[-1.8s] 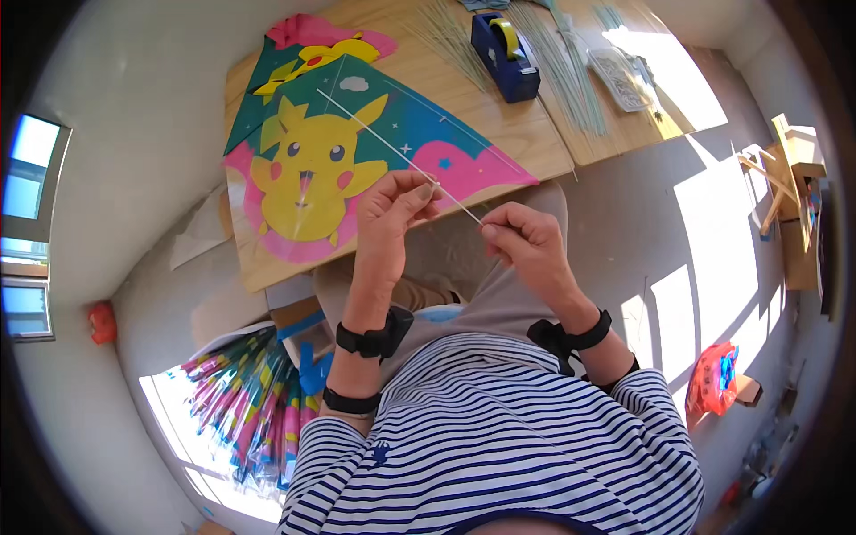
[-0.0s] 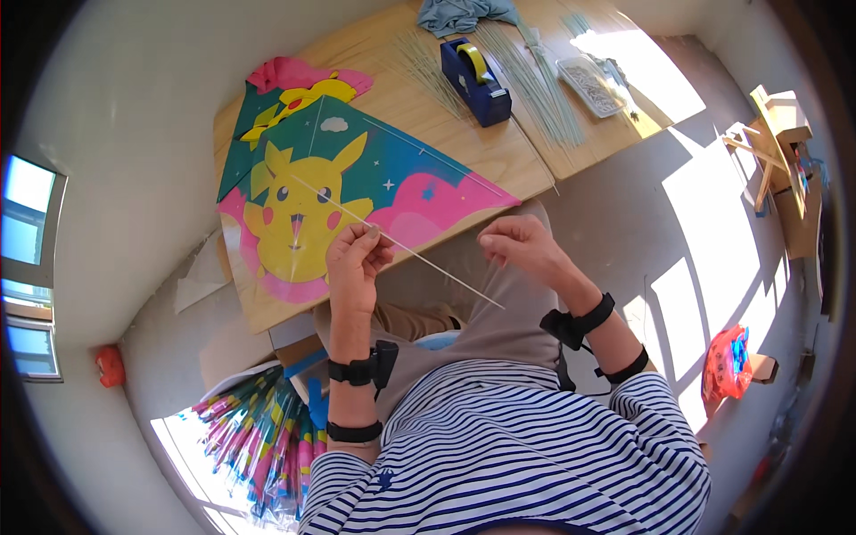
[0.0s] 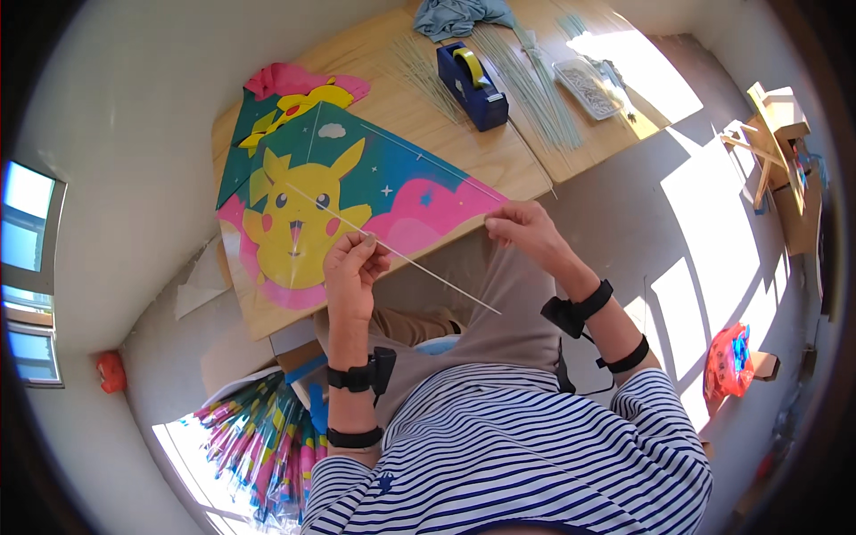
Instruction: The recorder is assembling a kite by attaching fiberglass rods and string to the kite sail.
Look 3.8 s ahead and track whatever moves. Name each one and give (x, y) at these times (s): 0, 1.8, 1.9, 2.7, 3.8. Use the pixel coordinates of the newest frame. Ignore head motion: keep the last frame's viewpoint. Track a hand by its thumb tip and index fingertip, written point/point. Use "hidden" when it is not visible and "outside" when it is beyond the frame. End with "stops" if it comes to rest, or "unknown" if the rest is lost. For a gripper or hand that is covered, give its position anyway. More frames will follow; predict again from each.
thin white fiberglass rod: (391, 249) (538, 212) (545, 213) (541, 207) hidden
long clear tape strip: hidden (573, 234) (579, 236) (574, 234) (552, 225)
left hand: (370, 235)/(373, 238) (529, 189)/(531, 188) (533, 189)/(535, 189) (528, 185)/(529, 188) (471, 72)/(480, 65)
right hand: (492, 219)/(490, 220) (615, 310)/(614, 313) (615, 311)/(615, 313) (615, 314)/(615, 313) (610, 324)/(611, 321)

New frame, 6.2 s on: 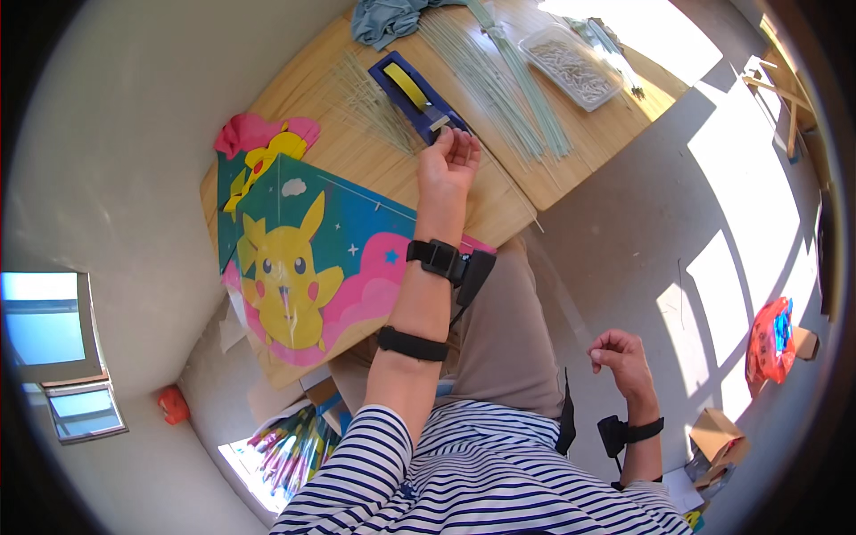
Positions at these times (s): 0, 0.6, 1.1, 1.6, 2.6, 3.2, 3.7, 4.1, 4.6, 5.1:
long clear tape strip: (538, 254) (542, 254) (512, 264) (387, 340) (339, 232) (365, 208) (369, 207) (370, 204) (373, 199) (377, 198)
left hand: (445, 127)/(446, 130) (464, 134)/(465, 134) (400, 171)/(387, 159) (230, 316)/(220, 309) (216, 216)/(213, 211) (257, 181)/(253, 178) (263, 178)/(260, 173) (266, 176)/(261, 172) (278, 171)/(273, 170) (296, 165)/(293, 163)
right hand: (594, 353)/(594, 350) (597, 352)/(597, 350) (595, 355)/(595, 351) (555, 343)/(558, 341) (480, 244)/(484, 243) (486, 240)/(497, 234) (486, 239)/(495, 234) (486, 237)/(497, 233) (491, 237)/(499, 236) (493, 240)/(499, 239)

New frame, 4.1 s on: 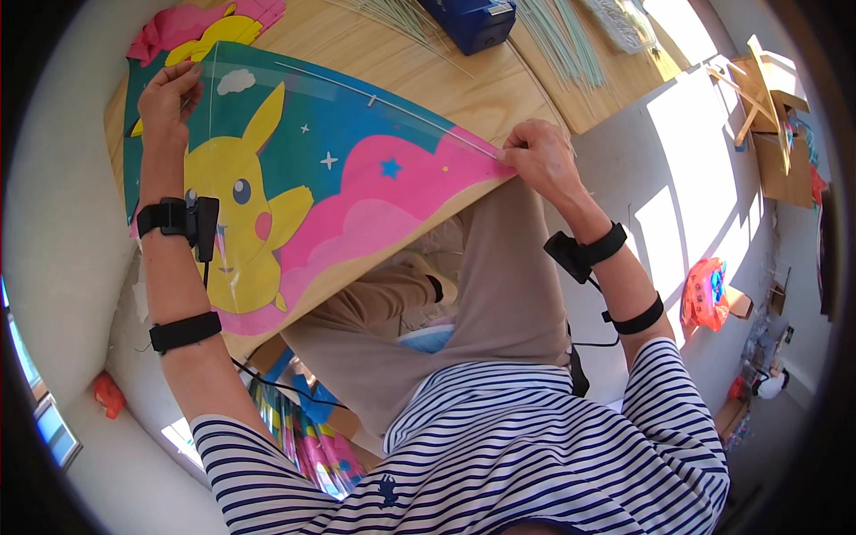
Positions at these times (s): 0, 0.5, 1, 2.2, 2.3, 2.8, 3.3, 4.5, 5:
thin white fiberglass rod: (373, 99) (373, 99) (373, 99) (373, 99) (373, 99) (373, 99) (371, 98) hidden (334, 84)
long clear tape strip: (356, 99) (360, 93) (361, 93) (373, 98) (374, 99) (371, 98) (379, 99) hidden (323, 76)
left hand: (198, 67)/(191, 64) (216, 60)/(209, 58) (240, 55)/(235, 53) (256, 59)/(251, 58) (258, 59)/(251, 58) (256, 67)/(245, 59) (284, 83)/(262, 61) stops
right hand: (504, 154)/(513, 152) (506, 155)/(514, 155) (509, 159)/(516, 159) (506, 164)/(516, 161) (507, 164)/(517, 161) (507, 163)/(517, 161) (507, 159)/(517, 161) (287, 58)/(289, 54) (359, 84)/(362, 80)

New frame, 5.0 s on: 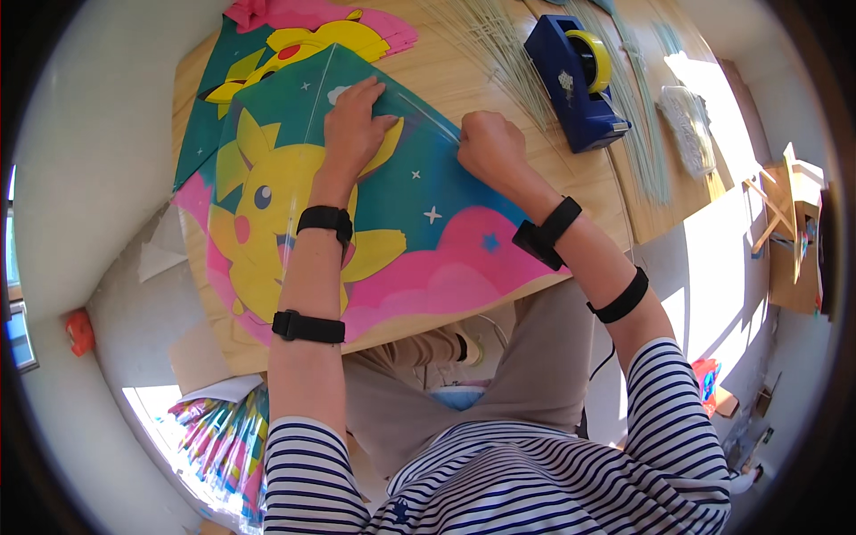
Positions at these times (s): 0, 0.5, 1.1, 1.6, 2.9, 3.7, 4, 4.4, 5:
Pikachu kite sail: (372, 201) (371, 200) (342, 202) (348, 210) stops
thin white fiberglass rod: (448, 136) (484, 168) stops
long clear tape strip: (435, 123) (473, 154) (475, 158) (491, 172) hidden hidden hidden hidden hidden
short clear tape piece: hidden hidden hidden hidden (604, 140) (598, 135) (559, 156) (487, 161) (483, 164)
left hand: (391, 118)/(381, 85) (401, 117)/(398, 86) (450, 177)/(452, 146) (443, 174)/(446, 143) (466, 271)/(474, 237) (471, 275)/(478, 240) (476, 272)/(480, 239) (499, 258)/(497, 224) (512, 245)/(499, 206)
right hand: (468, 144)/(470, 141) (527, 172)/(524, 171) (516, 186)/(515, 186) (592, 255)/(588, 254) (611, 145)/(603, 146) (600, 140)/(601, 147) (563, 161)/(562, 165) (495, 161)/(497, 158) (496, 157)/(493, 152)

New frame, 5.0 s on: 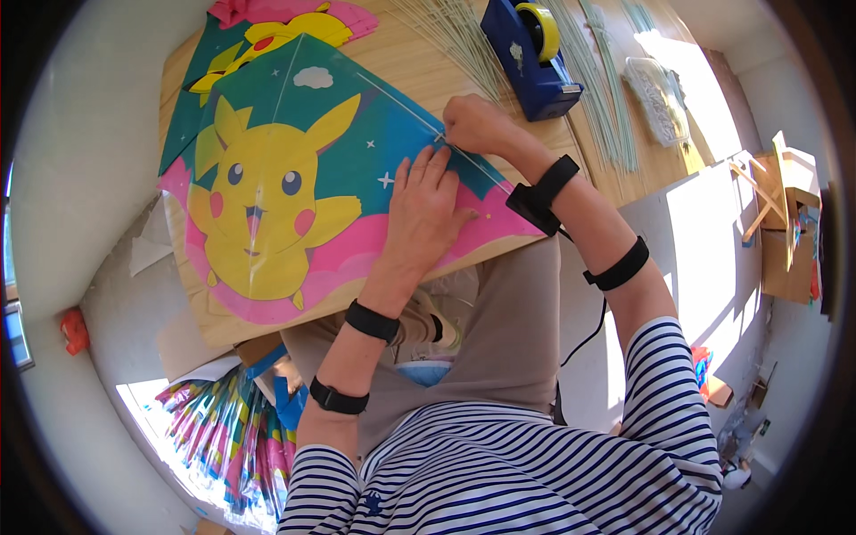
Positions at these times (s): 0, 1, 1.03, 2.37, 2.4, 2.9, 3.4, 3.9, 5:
short clear tape piece: hidden hidden hidden (551, 73) (552, 73) (556, 83) (559, 88) (564, 106) (553, 104)
right hand: (455, 130)/(453, 127) (459, 123)/(466, 120) (456, 127)/(462, 123) (559, 67)/(566, 79) (559, 67)/(565, 78) (563, 75)/(562, 78) (573, 85)/(569, 88) (581, 106)/(569, 113) (552, 106)/(550, 111)

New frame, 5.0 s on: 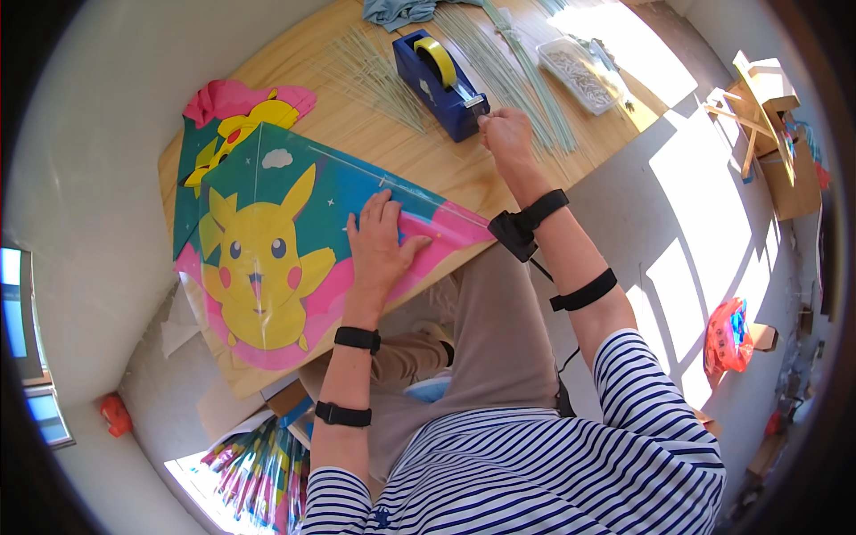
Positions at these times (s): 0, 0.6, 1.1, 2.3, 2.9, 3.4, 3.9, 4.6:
Pikachu kite sail: (302, 243) (290, 240) (295, 241) (300, 242) (287, 246) (301, 268) (255, 227) (268, 250)
thin white fiberglass rod: (384, 179) (384, 179) (384, 179) (384, 179) (402, 182) (344, 139) (165, 219) (224, 227)
short clear tape piece: (481, 118) (434, 146) (387, 176) (384, 178) hidden hidden hidden hidden
left hand: (424, 241)/(396, 209) (410, 243)/(390, 215) (394, 242)/(375, 221) (411, 234)/(385, 203) (337, 248)/(322, 223) (335, 348)/(307, 323) (396, 211)/(371, 183) (284, 199)/(278, 187)
right hand: (480, 120)/(481, 125) (435, 148)/(440, 148) (388, 172)/(389, 168) (388, 168)/(389, 165) (413, 180)/(420, 165) (414, 124)/(409, 122) (219, 168)/(182, 152) (359, 326)/(339, 303)

